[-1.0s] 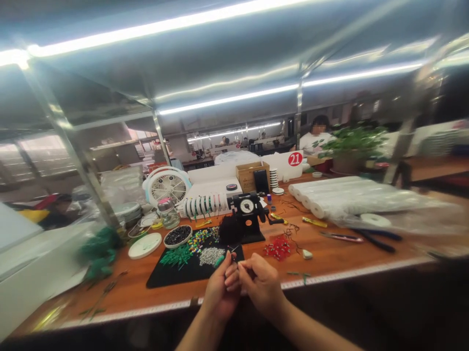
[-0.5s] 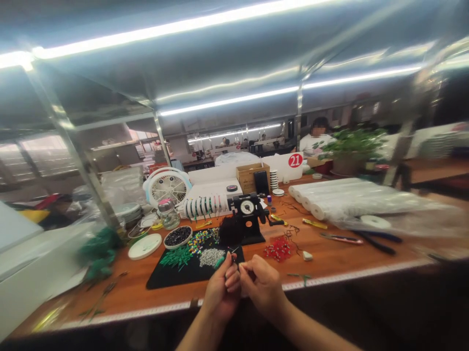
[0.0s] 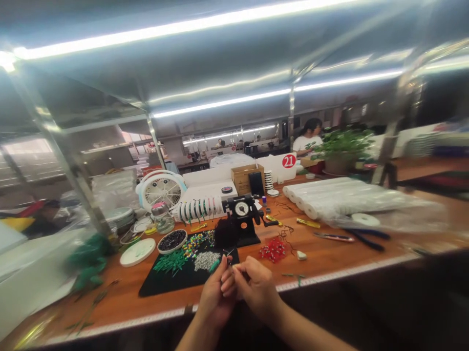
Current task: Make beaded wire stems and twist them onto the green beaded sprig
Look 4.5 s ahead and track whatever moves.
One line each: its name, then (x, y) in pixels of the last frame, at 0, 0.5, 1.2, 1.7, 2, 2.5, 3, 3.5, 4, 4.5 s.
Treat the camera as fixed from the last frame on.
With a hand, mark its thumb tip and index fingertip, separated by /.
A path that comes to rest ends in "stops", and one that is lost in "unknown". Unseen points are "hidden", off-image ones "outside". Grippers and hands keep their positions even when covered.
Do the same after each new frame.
green beaded wire sprig: (226, 262) (223, 260) (223, 261) (223, 261) (223, 262) (223, 263) (223, 262) (223, 261) (221, 267) (221, 271)
left hand: (223, 258)/(231, 259) (222, 258)/(231, 257) (223, 258)/(229, 260) (223, 257)/(229, 257) (222, 258)/(228, 259) (223, 257)/(229, 258) (223, 259)/(230, 259) (223, 257)/(230, 259) (234, 262)/(236, 263) (236, 263)/(235, 268)
right hand: (237, 270)/(234, 277) (238, 270)/(236, 280) (239, 267)/(238, 279) (237, 267)/(234, 277) (236, 267)/(235, 277) (233, 276)/(233, 280) (234, 273)/(235, 279) (234, 273)/(240, 278) (235, 264)/(243, 281) (241, 264)/(247, 280)

